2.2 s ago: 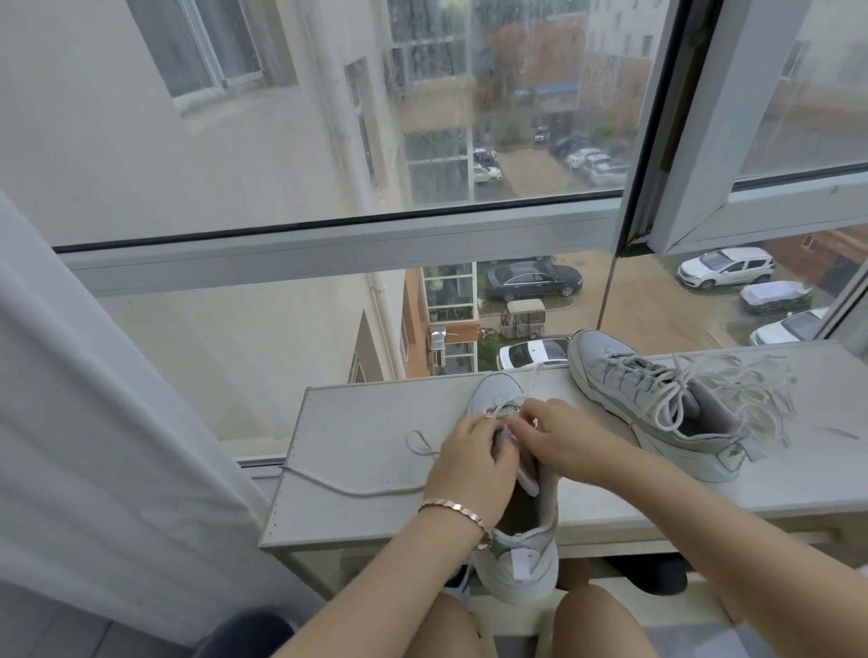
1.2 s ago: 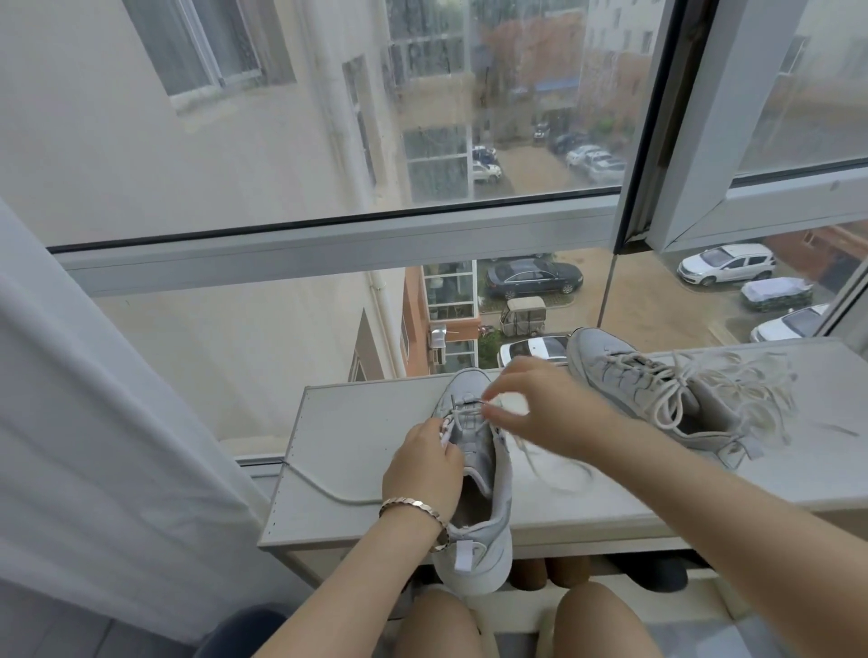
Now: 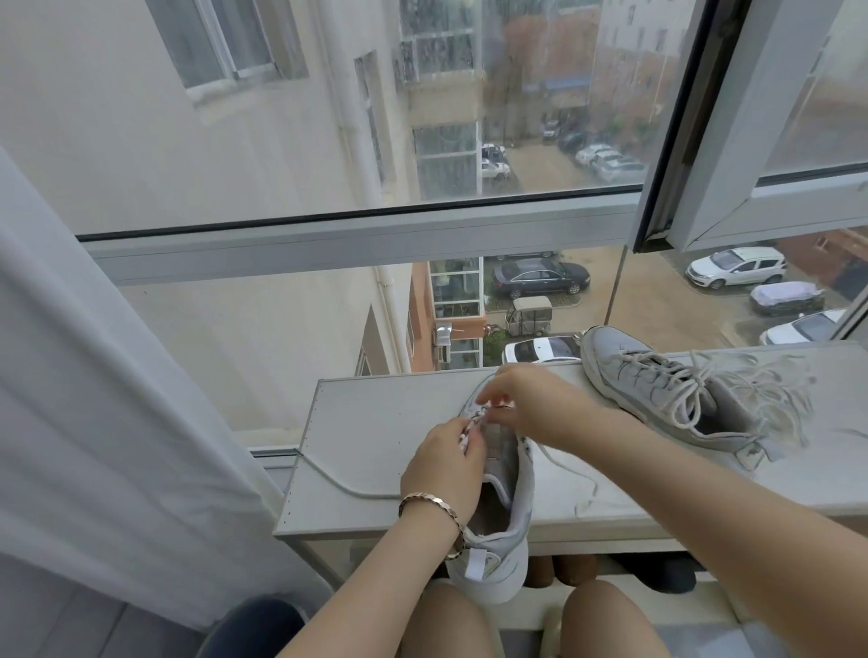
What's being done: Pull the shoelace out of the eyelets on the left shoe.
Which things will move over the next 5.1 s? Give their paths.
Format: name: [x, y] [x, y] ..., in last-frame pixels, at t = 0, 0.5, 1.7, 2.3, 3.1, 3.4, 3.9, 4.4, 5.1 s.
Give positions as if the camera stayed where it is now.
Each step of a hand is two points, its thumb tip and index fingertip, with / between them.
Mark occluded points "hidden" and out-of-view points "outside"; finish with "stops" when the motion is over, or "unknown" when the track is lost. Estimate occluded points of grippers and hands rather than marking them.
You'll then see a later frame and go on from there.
white and grey sneaker: [495, 486] [499, 491] [506, 496] [509, 492] [508, 493] [515, 490] [512, 499] [502, 487] [506, 474]
white shoelace: [486, 411] [501, 415] [504, 420] [527, 414] [530, 428] [545, 424] [547, 448] [541, 421] [504, 397]
left hand: [472, 417]/[478, 426] [472, 423]/[478, 437] [483, 428]/[484, 434] [488, 427]/[488, 428] [486, 430]/[489, 427] [491, 428]/[494, 424] [490, 430]/[491, 426] [469, 421]/[477, 429] [472, 390]/[480, 400]
right hand: [479, 406]/[470, 397] [503, 389]/[499, 393] [492, 388]/[471, 371] [542, 364]/[534, 364] [517, 377]/[511, 384] [581, 352]/[568, 355] [492, 402]/[485, 404] [548, 357]/[545, 358] [522, 429]/[530, 395]

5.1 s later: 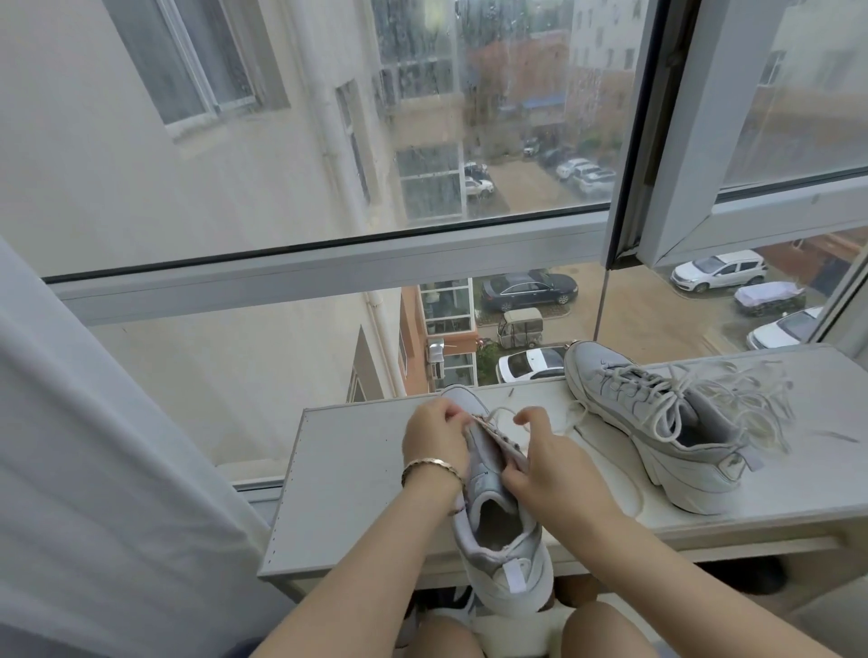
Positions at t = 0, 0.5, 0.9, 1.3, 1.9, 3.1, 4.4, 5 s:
white and grey sneaker: [494, 499] [501, 508] [500, 504] [504, 505] [506, 502] [514, 517] [474, 501] [474, 517]
white shoelace: [488, 419] [477, 418] [469, 429] [430, 427] [476, 427] [483, 434] [451, 426] [474, 427]
left hand: [456, 413]/[464, 424] [463, 395]/[451, 412] [438, 410]/[410, 436] [376, 406]/[355, 433] [436, 414]/[447, 367] [490, 417]/[489, 418] [468, 450]/[461, 433] [471, 445]/[473, 432]
right hand: [507, 452]/[513, 416] [523, 450]/[534, 444] [525, 447]/[536, 441] [532, 448]/[544, 441] [530, 445]/[539, 439] [522, 455]/[534, 449] [490, 420]/[507, 441] [487, 430]/[497, 435]

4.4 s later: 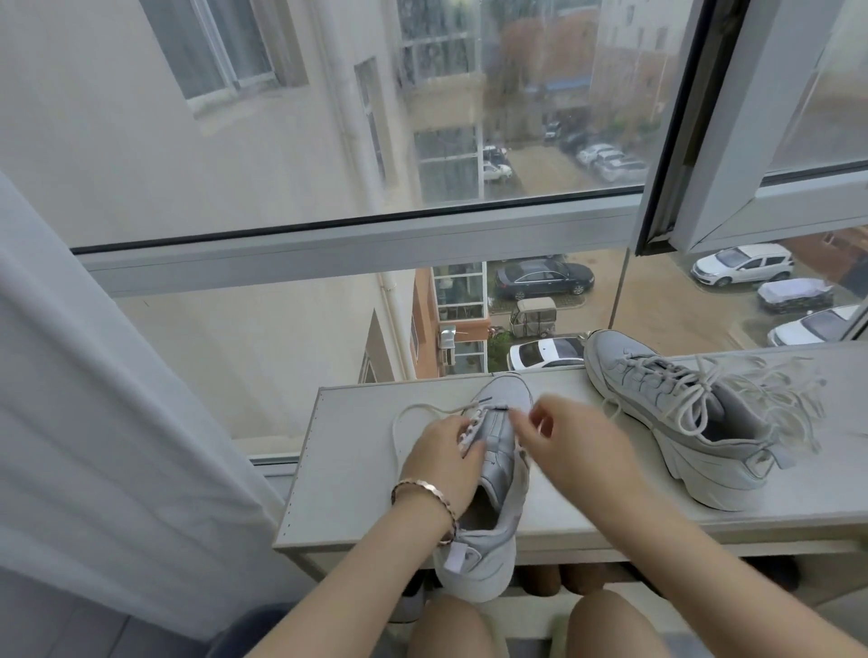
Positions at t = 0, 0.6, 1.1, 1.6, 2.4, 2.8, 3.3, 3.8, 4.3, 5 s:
white and grey sneaker: [490, 486] [489, 501] [490, 502] stops
white shoelace: [468, 410] [491, 412] [493, 409] [493, 414] [498, 416] [521, 407] [512, 423] [548, 412] [526, 435] [512, 436]
left hand: [485, 434]/[477, 418] [489, 430]/[490, 417] [485, 430]/[489, 422] [485, 431]/[493, 429] [488, 432]/[478, 451] [487, 432]/[478, 446] stops
right hand: [509, 405]/[526, 428] [505, 416]/[514, 421] [520, 383]/[501, 370] [499, 408]/[497, 404] [509, 392]/[506, 402] [522, 383]/[507, 371] [496, 403]/[490, 399] [573, 352]/[570, 353] [491, 418]/[492, 414] [485, 416]/[477, 410]

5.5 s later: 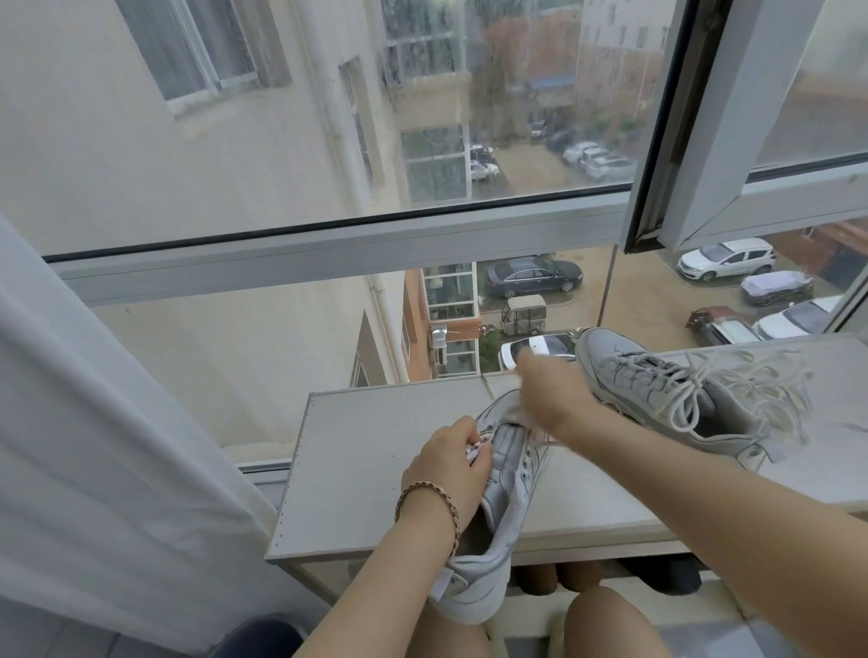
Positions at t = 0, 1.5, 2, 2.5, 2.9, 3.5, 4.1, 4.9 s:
white and grey sneaker: [498, 505] [481, 491] stops
white shoelace: [529, 426] [549, 447] [547, 380] [516, 413] [521, 407] [551, 399] [519, 420] [554, 407]
left hand: [485, 434]/[476, 446] [513, 451]/[498, 474] [498, 444]/[479, 467] [501, 445]/[484, 463] [501, 445]/[486, 463] [504, 445]/[485, 472] [504, 444]/[487, 470] [494, 447]/[487, 463]
right hand: [535, 373]/[526, 366] [523, 398]/[524, 391] [607, 308]/[610, 304] [511, 405]/[498, 399] [526, 395]/[538, 401] [601, 400]/[587, 372] [510, 428]/[516, 414] [522, 380]/[555, 414]

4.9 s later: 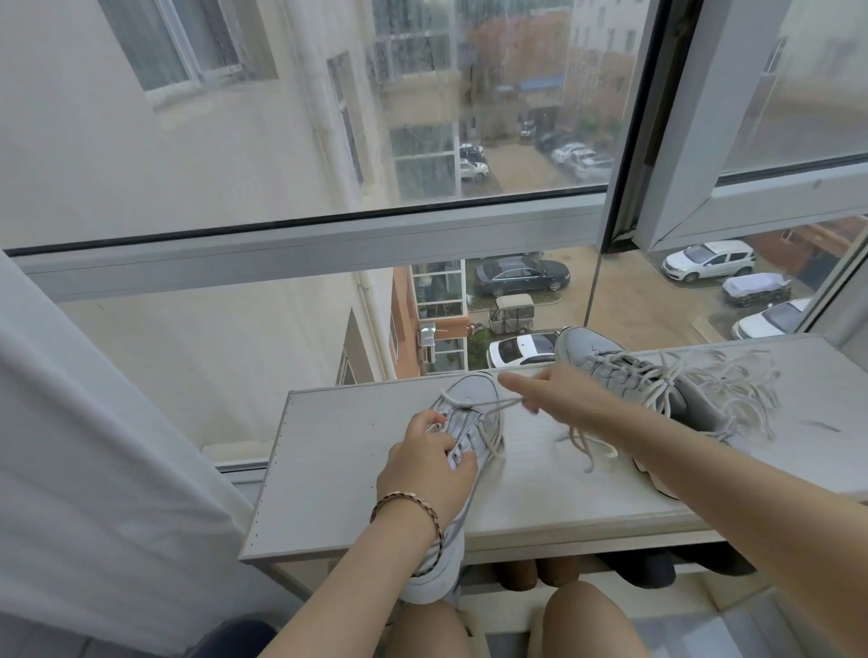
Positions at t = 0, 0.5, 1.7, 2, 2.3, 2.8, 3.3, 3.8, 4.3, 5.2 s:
white and grey sneaker: [453, 486] [445, 468] [435, 483] [432, 480] [443, 487] [443, 488] [442, 488] [445, 488] [442, 486] [445, 439]
white shoelace: [529, 404] [563, 374] [504, 434] [553, 433] [559, 434] [567, 423] [560, 447] [541, 422] [549, 360] [410, 417]
left hand: [471, 444]/[464, 460] [453, 425]/[446, 455] [450, 434]/[437, 454] [452, 433]/[440, 460] [466, 446]/[452, 457] [466, 443]/[453, 453] [464, 441]/[453, 453] [467, 441]/[457, 445] [464, 444]/[457, 452] [397, 419]/[398, 455]
right hand: [499, 377]/[530, 411] [593, 317]/[623, 336] [466, 398]/[474, 419] [512, 380]/[521, 396] [503, 360]/[530, 386] [516, 319]/[523, 333] [497, 392]/[516, 404] [511, 383]/[523, 395] [528, 366]/[523, 381] [437, 278]/[472, 329]

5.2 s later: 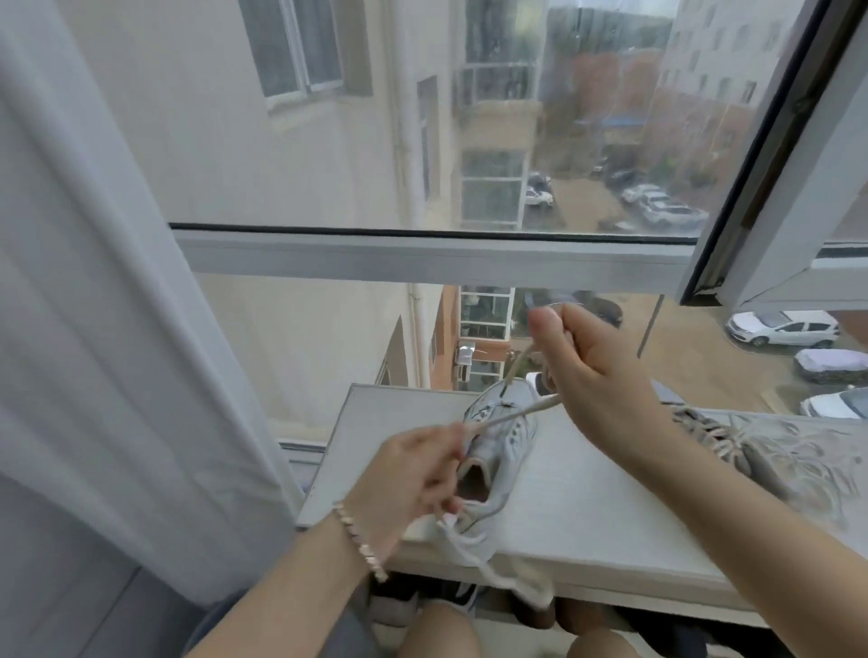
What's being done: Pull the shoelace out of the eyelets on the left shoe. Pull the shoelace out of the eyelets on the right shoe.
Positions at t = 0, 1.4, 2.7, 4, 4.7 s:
white and grey sneaker: [491, 454] [491, 454] [450, 440] [455, 450] [455, 450]
white and grey sneaker: [705, 444] hidden [677, 481] [587, 500] [588, 502]
white shoelace: [486, 427] [191, 639] hidden hidden hidden
white shoelace: [715, 436] hidden [683, 455] [585, 461] [556, 419]
left hand: [471, 427]/[466, 460] [195, 611]/[187, 591] [473, 448]/[465, 436] [589, 467]/[590, 450] [531, 352]/[545, 371]
right hand: [533, 307]/[555, 358] [303, 615]/[290, 615] [653, 504]/[647, 463] [585, 428]/[584, 401] [584, 456]/[589, 454]

